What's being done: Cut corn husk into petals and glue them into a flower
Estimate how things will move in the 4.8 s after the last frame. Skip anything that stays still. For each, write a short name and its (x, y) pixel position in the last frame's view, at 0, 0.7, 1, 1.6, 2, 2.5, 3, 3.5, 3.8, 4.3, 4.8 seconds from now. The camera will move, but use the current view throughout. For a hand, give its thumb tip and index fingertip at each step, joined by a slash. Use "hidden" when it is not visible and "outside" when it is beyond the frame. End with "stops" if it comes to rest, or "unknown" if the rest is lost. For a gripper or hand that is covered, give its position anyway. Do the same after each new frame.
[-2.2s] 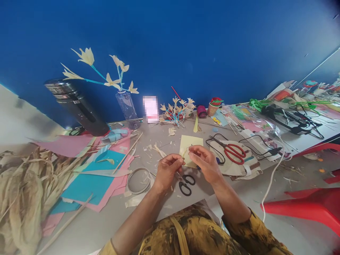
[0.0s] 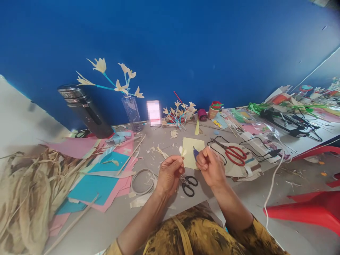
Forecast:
small corn husk flower: (182, 152) (186, 159) (185, 163) (177, 157) (176, 158) (177, 163) (177, 165) (175, 162) (176, 160) (164, 156) (159, 154)
left hand: (183, 159)/(181, 160) (187, 167)/(184, 172) (188, 171)/(184, 174) (178, 162)/(177, 164) (178, 163)/(177, 164) (179, 166)/(177, 166) (179, 169)/(176, 169) (178, 164)/(177, 168) (177, 164)/(174, 165) (164, 163)/(163, 164) (159, 161)/(158, 161)
right hand: (206, 146)/(206, 158) (186, 166)/(186, 169) (187, 169)/(187, 171) (181, 161)/(181, 166) (180, 161)/(180, 168) (179, 166)/(180, 171) (178, 168)/(181, 174) (179, 166)/(182, 173) (184, 164)/(186, 171) (194, 141)/(198, 153) (174, 134)/(175, 132)

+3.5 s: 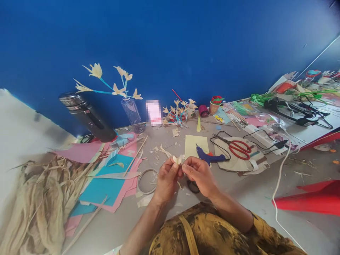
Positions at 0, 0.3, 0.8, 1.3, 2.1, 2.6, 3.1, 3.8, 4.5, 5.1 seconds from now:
small corn husk flower: (177, 161) (179, 159) (167, 156) (161, 154) (156, 154) (154, 151) (157, 157) (163, 159) (167, 161) (164, 158)
corn husk petal: hidden hidden (175, 132) (175, 132) (174, 132) (160, 153) (160, 158) (167, 159) stops
left hand: (180, 163)/(181, 167) (180, 163)/(177, 164) (167, 163)/(166, 164) (162, 161)/(161, 161) (160, 157)/(158, 162) (158, 156)/(157, 157) (159, 162)/(160, 163) (165, 163)/(166, 166) (169, 163)/(169, 164) (167, 162)/(167, 166)
right hand: (182, 165)/(186, 171) (187, 163)/(189, 169) (195, 139)/(200, 150) (176, 132)/(177, 130) (176, 131)/(180, 132) (158, 152)/(164, 160) (158, 158)/(166, 166) (166, 163)/(170, 165) (172, 160)/(173, 165) (173, 160)/(173, 165)

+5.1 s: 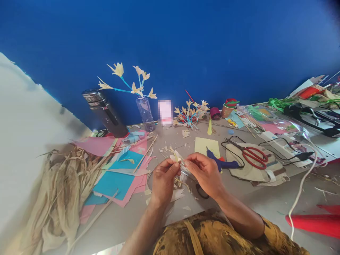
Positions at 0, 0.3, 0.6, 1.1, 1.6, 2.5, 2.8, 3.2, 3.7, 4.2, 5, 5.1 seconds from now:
small corn husk flower: (176, 158) (172, 155) (170, 154) (171, 154) (171, 157) (170, 160) (169, 158) (167, 156) (166, 156) (173, 162) (177, 165) (174, 163)
corn husk petal: hidden hidden hidden hidden hidden (184, 133) (184, 133) (184, 133) (183, 132) (177, 163) (180, 169) (181, 166)
left hand: (180, 163)/(178, 167) (175, 162)/(175, 165) (172, 160)/(172, 164) (172, 162)/(171, 163) (173, 164)/(173, 164) (170, 163)/(169, 164) (168, 162)/(166, 164) (167, 159)/(165, 163) (167, 159)/(164, 163) (174, 166)/(174, 165) (176, 170)/(174, 172) (175, 169)/(173, 171)
right hand: (186, 162)/(184, 166) (196, 161)/(198, 165) (185, 153)/(187, 157) (175, 162)/(177, 165) (174, 162)/(179, 165) (193, 150)/(196, 154) unknown

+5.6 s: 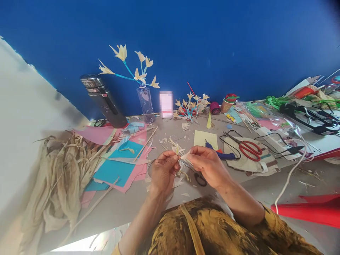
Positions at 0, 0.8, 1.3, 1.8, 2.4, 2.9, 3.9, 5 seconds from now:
small corn husk flower: (176, 150) (176, 150) (181, 152) (185, 153) (180, 151) (184, 154) (185, 161) (187, 163)
corn husk petal: (185, 156) (190, 157) (197, 156) (192, 165) (192, 152) (190, 156) (191, 160) (191, 162)
left hand: (179, 157)/(174, 156) (179, 158)/(176, 156) (182, 159)/(177, 156) (186, 160)/(182, 158) (183, 157)/(178, 157) (185, 160)/(181, 157) (189, 164)/(185, 161) (188, 164)/(183, 162)
right hand: (187, 156)/(190, 158) (191, 159)/(191, 157) (198, 162)/(198, 160) (195, 166)/(195, 162) (193, 161)/(193, 160) (193, 155)/(194, 160) (192, 160)/(193, 167) (193, 161)/(195, 168)

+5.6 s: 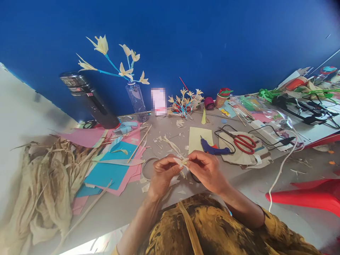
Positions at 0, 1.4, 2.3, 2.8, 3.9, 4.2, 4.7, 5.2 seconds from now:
small corn husk flower: (181, 162) (180, 158) (175, 162) (170, 158) (150, 154) (150, 151) (164, 161) (180, 185)
corn husk petal: hidden hidden (181, 122) (181, 122) (176, 121) (174, 119) (173, 166) (193, 195)
left hand: (183, 167)/(181, 165) (184, 163)/(180, 161) (175, 163)/(175, 162) (169, 161)/(168, 161) (155, 152)/(153, 157) (156, 151)/(155, 154) (170, 167)/(166, 169) (186, 193)/(184, 188)
right hand: (187, 162)/(188, 167) (184, 156)/(185, 162) (190, 164)/(188, 168) (202, 164)/(200, 169) (182, 126)/(181, 126) (177, 125)/(179, 129) (174, 158)/(177, 160) (189, 189)/(187, 186)

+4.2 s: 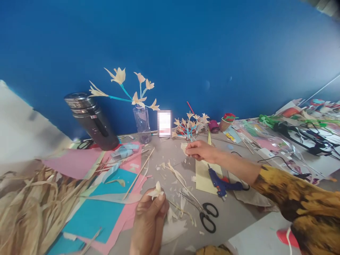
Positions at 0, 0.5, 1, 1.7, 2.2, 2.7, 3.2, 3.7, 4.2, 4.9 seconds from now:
small corn husk flower: (157, 191) (177, 212) outside (198, 239) (192, 241) (187, 242) (182, 238) (187, 245) (191, 241) (194, 245)
corn husk petal: (184, 148) (194, 230) outside outside outside outside outside outside outside outside
left hand: (165, 193)/(162, 195) (186, 224)/(179, 222) outside (209, 252)/(204, 246) outside/(198, 253) outside outside/(188, 248) outside/(190, 249) outside/(195, 248) outside
right hand: (185, 153)/(187, 157) (190, 209)/(191, 208) outside (215, 254)/(212, 252) (213, 239)/(208, 246) (204, 237)/(198, 228) (203, 241)/(199, 247) (203, 249)/outside (201, 242)/(199, 250) outside/(208, 254)

